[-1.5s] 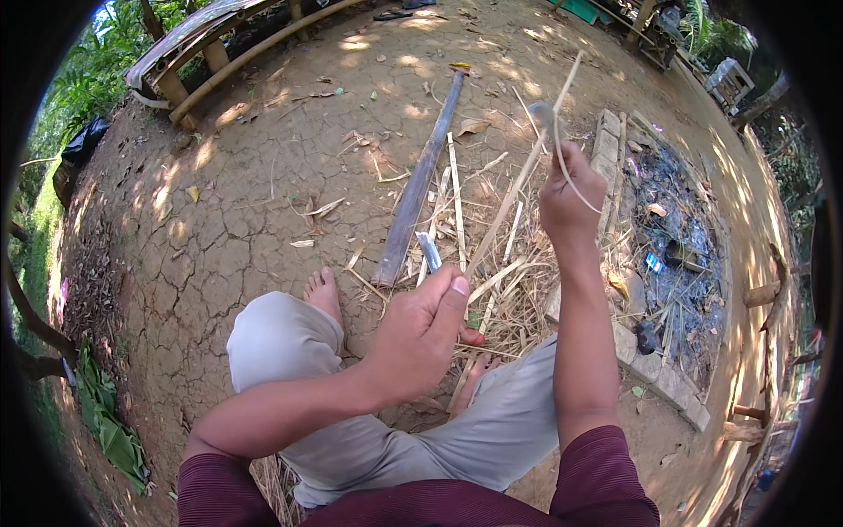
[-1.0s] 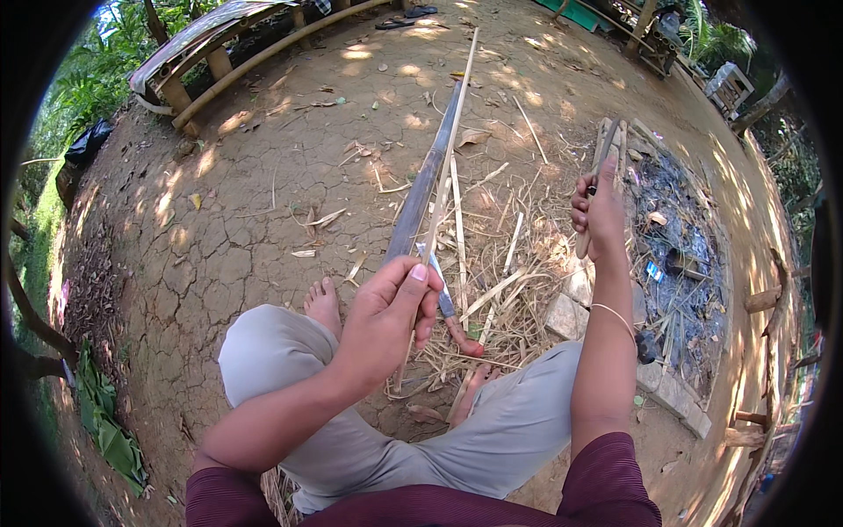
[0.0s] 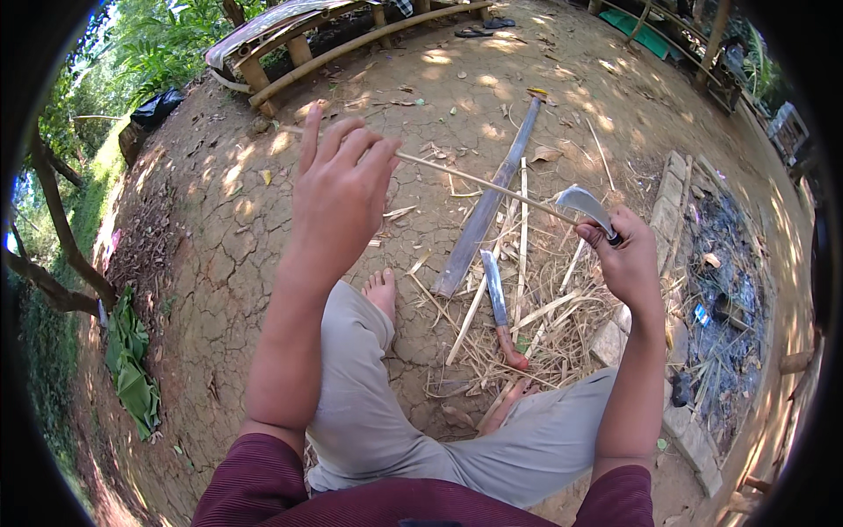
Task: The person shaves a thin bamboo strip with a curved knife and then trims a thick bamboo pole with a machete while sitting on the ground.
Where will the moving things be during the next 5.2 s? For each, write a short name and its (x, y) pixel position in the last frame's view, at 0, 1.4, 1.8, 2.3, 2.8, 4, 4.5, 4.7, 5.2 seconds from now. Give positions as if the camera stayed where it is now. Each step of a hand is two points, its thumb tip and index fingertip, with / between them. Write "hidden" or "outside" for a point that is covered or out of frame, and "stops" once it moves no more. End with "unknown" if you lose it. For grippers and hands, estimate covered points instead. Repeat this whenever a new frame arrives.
thin bamboo strip: (454, 173) (574, 160) (575, 157) (602, 229) (557, 160) (590, 220) (563, 192) (580, 197) (590, 197)
curved knife: (599, 217) (646, 194) (553, 217) (663, 171) (699, 197) (642, 169) (632, 174) (629, 195) (639, 201)
left hand: (392, 161)/(400, 141) (502, 263)/(512, 273) (508, 262)/(516, 265) (522, 295)/(525, 299) (483, 261)/(494, 278) (519, 296)/(515, 311) (494, 290)/(499, 312) (501, 293)/(506, 316) (505, 297)/(512, 312)
right hand: (582, 230)/(588, 226) (640, 197)/(620, 229) (541, 226)/(566, 242) (653, 180)/(646, 202) (695, 206)/(670, 244) (642, 179)/(640, 205) (626, 181)/(595, 206) (587, 190)/(571, 192) (586, 198)/(587, 209)

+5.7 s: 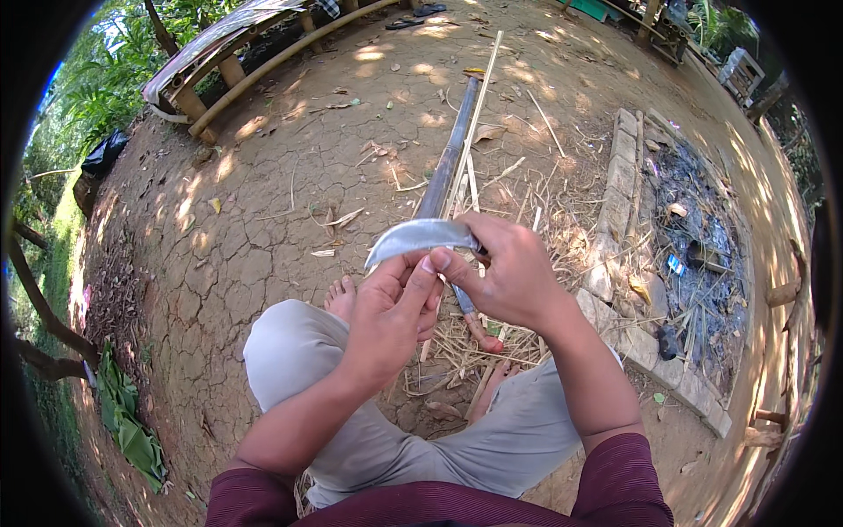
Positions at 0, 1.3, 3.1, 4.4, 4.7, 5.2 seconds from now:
thin bamboo strip: (469, 142) (461, 139) (519, 197) (335, 230) (371, 224) (431, 162)
curved knife: (450, 235) (440, 249) (575, 167) (472, 210) (531, 160) (571, 141)
left hand: (427, 261)/(443, 270) (420, 271)/(436, 292) (452, 310)/(457, 313) (343, 241)/(340, 234) (292, 241)/(313, 234) (339, 176)/(317, 139)
right hand: (435, 254)/(461, 239) (438, 257)/(477, 257) (517, 189)/(516, 181) (461, 250)/(467, 238) (519, 192)/(523, 181) (568, 150)/(580, 137)

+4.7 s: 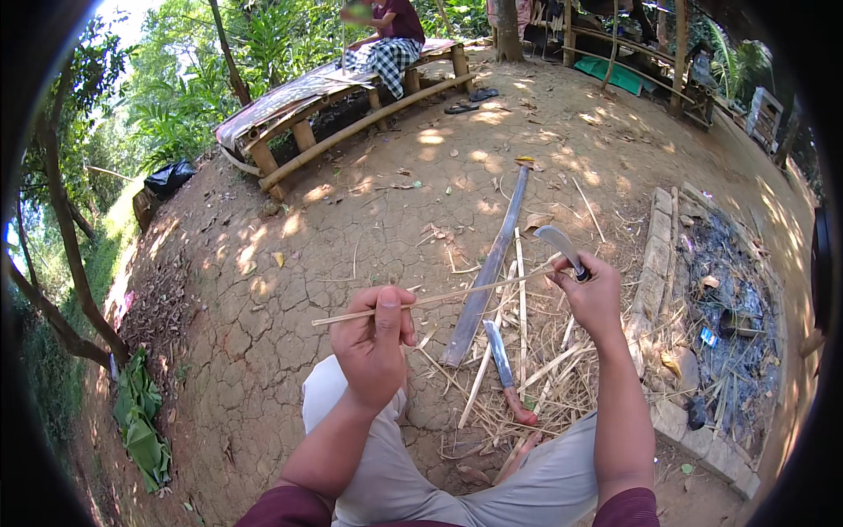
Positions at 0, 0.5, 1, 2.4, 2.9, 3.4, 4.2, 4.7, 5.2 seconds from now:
thin bamboo strip: (441, 296) (489, 251) (511, 175) (550, 239) (553, 228) (526, 208) (563, 259) (527, 277) (597, 332)
curved knife: (568, 250) (608, 234) (585, 241) (578, 225) (657, 234) (506, 286) (614, 214) (524, 315) (595, 357)
left hand: (389, 299)/(402, 297) (430, 258)/(418, 230) (462, 264)/(473, 280) (496, 338)/(497, 360) (497, 337)/(504, 347) (479, 324)/(489, 324) (498, 352)/(506, 356) (508, 368)/(501, 354) (521, 385)/(516, 368)
right hand: (558, 278)/(561, 268) (598, 240)/(607, 229) (553, 250)/(571, 229) (574, 235)/(571, 263) (648, 229)/(625, 262) (502, 301)/(520, 311) (620, 221)/(611, 259) (501, 323)/(506, 329) (589, 368)/(595, 370)

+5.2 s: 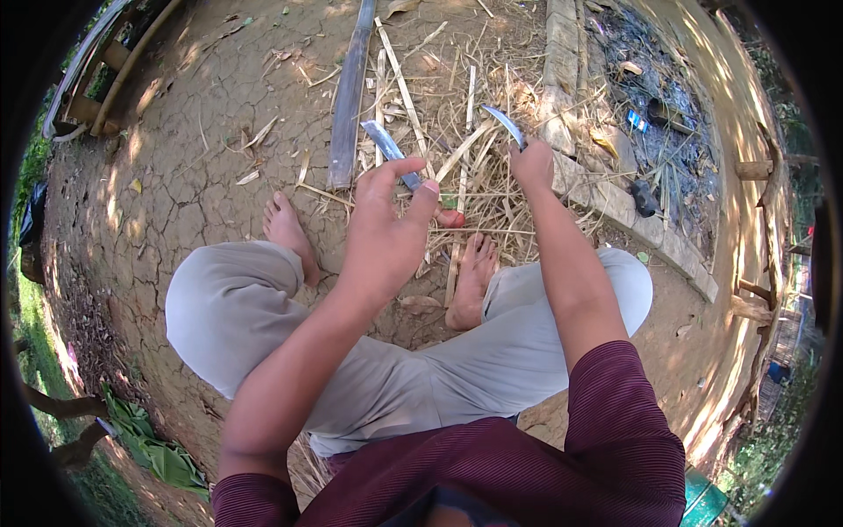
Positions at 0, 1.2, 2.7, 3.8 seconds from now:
curved knife: (515, 133) (395, 185) (505, 210) (505, 210)
machete with reddish wooden handle: (403, 167) (403, 167) (406, 175) (352, 145)
thick dark bamboo pole: (353, 69) (353, 69) (324, 47) hidden
left hand: (425, 187)/(411, 165) (190, 139)/(210, 120) (295, 170)/(264, 138) unknown
right hand: (509, 148)/(517, 149) (404, 198)/(414, 184) (426, 217)/(435, 196) (353, 238)/(365, 228)

